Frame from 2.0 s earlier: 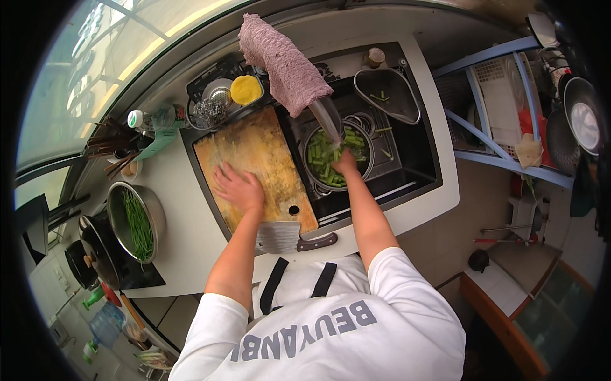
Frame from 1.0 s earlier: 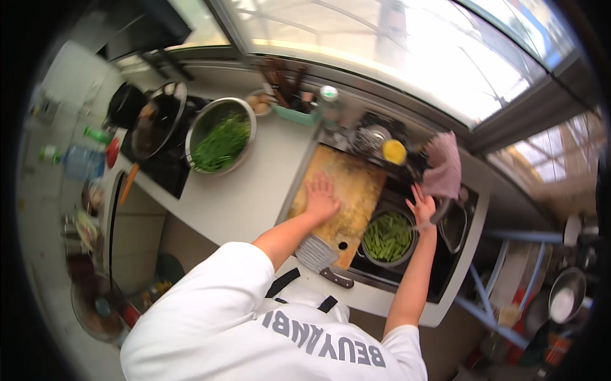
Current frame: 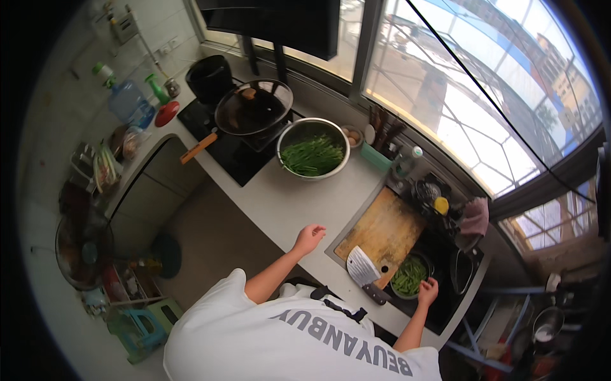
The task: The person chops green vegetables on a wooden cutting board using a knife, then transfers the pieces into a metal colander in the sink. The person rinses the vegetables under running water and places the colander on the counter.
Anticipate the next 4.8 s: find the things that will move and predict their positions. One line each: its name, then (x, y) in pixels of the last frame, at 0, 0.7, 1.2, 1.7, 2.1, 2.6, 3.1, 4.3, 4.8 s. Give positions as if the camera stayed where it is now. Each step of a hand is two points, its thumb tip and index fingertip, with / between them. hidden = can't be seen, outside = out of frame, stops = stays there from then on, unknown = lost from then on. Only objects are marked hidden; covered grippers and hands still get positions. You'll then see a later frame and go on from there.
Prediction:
left hand: (321, 232)/(322, 230) (367, 275)/(368, 274) (405, 300)/(406, 299) (398, 298)/(399, 296) (388, 284)/(383, 269) (413, 288)/(412, 284) (460, 306)/(465, 304) (461, 312)/(467, 307) (462, 309)/(470, 305)
right hand: (419, 284)/(427, 280) (416, 294)/(418, 293) (415, 293)/(419, 291) (411, 289)/(422, 283) (410, 291)/(418, 288) (436, 294)/(441, 295) (466, 308)/(473, 316) (468, 312)/(475, 322) (467, 310)/(477, 318)

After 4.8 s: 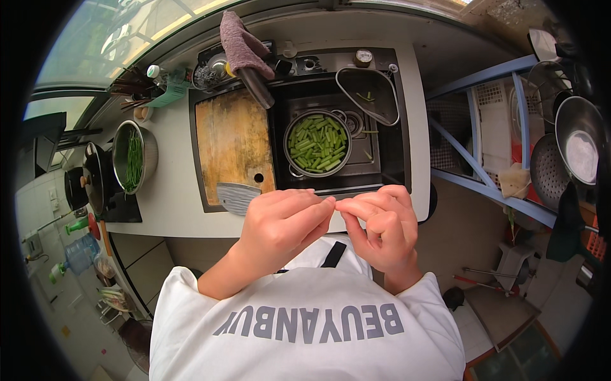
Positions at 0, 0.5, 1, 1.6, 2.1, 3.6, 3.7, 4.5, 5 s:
two-handled steel pot: (317, 143) (317, 143) (317, 143) (317, 143) (318, 144) (331, 165) (333, 170) (341, 181) (338, 185)
chopped green vegetable stalks: (317, 143) (317, 143) (317, 143) (317, 143) (318, 144) (331, 165) (333, 170) (341, 182) (338, 189)
left hand: (327, 211)/(331, 201) (322, 216)/(325, 211) (330, 218)/(336, 213) (305, 182)/(303, 160) (306, 173)/(296, 172) (294, 183)/(293, 186) (295, 186)/(294, 187) (337, 196)/(352, 164) (340, 201)/(370, 174)
right hand: (343, 205)/(367, 221) (341, 212)/(374, 230) (349, 218)/(383, 215) (340, 184)/(347, 153) (341, 160)/(347, 153) (365, 185)/(365, 176) (366, 192)/(366, 182) (363, 212)/(367, 204) (361, 216)/(367, 204)

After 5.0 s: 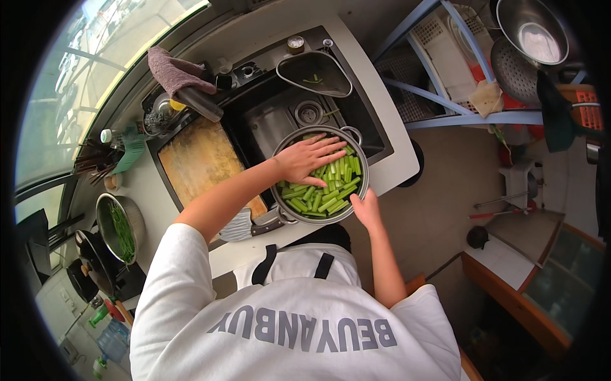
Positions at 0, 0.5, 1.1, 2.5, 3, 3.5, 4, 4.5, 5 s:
two-handled steel pot: (320, 174) (320, 172) (318, 169) (314, 167) (313, 165) (310, 164) stops
chopped green vegetable stalks: (321, 178) (321, 173) (317, 168) (311, 166) (310, 164) (305, 161) (302, 159) (302, 158) (306, 163)
left hand: (327, 188)/(345, 150) (327, 191)/(346, 159) (323, 182)/(347, 148) (325, 181)/(343, 153) (321, 180)/(345, 149) (322, 178)/(346, 148) stops

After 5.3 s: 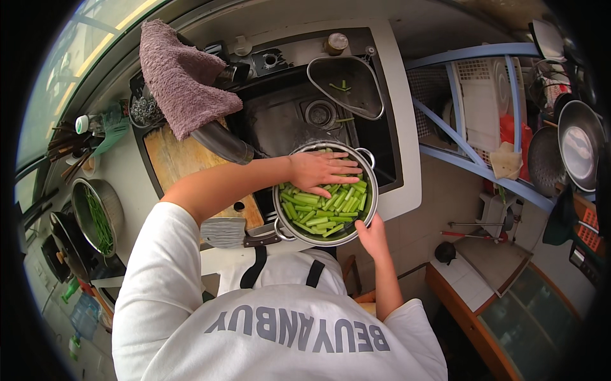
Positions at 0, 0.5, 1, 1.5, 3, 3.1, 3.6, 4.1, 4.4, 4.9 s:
right hand: (359, 221)/(360, 205) (359, 220)/(361, 204) (361, 219)/(361, 204) (361, 217)/(361, 205) (360, 211)/(361, 202) (360, 210)/(361, 200) (358, 208)/(360, 199) (360, 208)/(359, 204) (357, 208)/(361, 198) (352, 210)/(360, 183)

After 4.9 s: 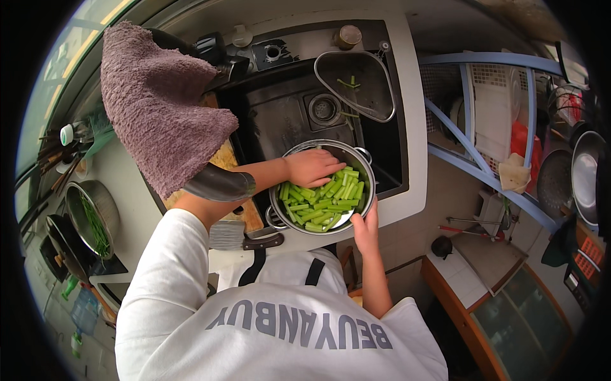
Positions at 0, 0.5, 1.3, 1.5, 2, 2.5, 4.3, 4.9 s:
two-handled steel pot: (322, 187) (322, 189) (327, 190) (328, 189) (333, 192) (337, 194) (273, 372) (188, 379)
chopped green vegetable stalks: (322, 195) (322, 197) (327, 197) (329, 196) (333, 198) (338, 197) (273, 373) (189, 379)
right hand: (355, 214)/(364, 186) (351, 216)/(367, 185) (352, 218)/(372, 188) (354, 218)/(373, 188) (360, 225)/(378, 196) (361, 228)/(376, 201) (299, 359)/(291, 350) outside

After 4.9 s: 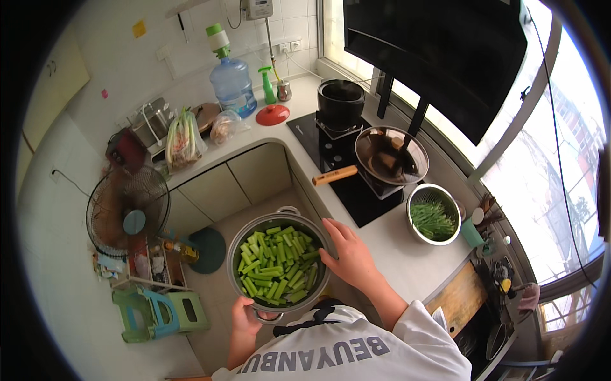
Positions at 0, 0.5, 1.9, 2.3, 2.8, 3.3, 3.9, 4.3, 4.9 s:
two-handled steel pot: (279, 263) (256, 203) (276, 139) (275, 132) (271, 126) (270, 123) (267, 124) stops
chopped green vegetable stalks: (278, 265) (251, 204) (277, 135) (276, 127) (271, 125) (270, 124) (268, 120) stops
left hand: (249, 299)/(263, 286) (228, 234)/(239, 224) (243, 141)/(251, 145) (242, 131)/(251, 137) (240, 125)/(248, 130) (242, 119)/(249, 125) (238, 124)/(248, 128) (240, 122)/(248, 127) (239, 118)/(248, 123)
right hand: (323, 254)/(326, 227) (251, 220)/(254, 184) (268, 151)/(275, 131) (274, 131)/(280, 121) (264, 134)/(267, 120) (264, 135)/(266, 124) (266, 124)/(266, 118) (263, 133)/(264, 120) (262, 129)/(263, 119)

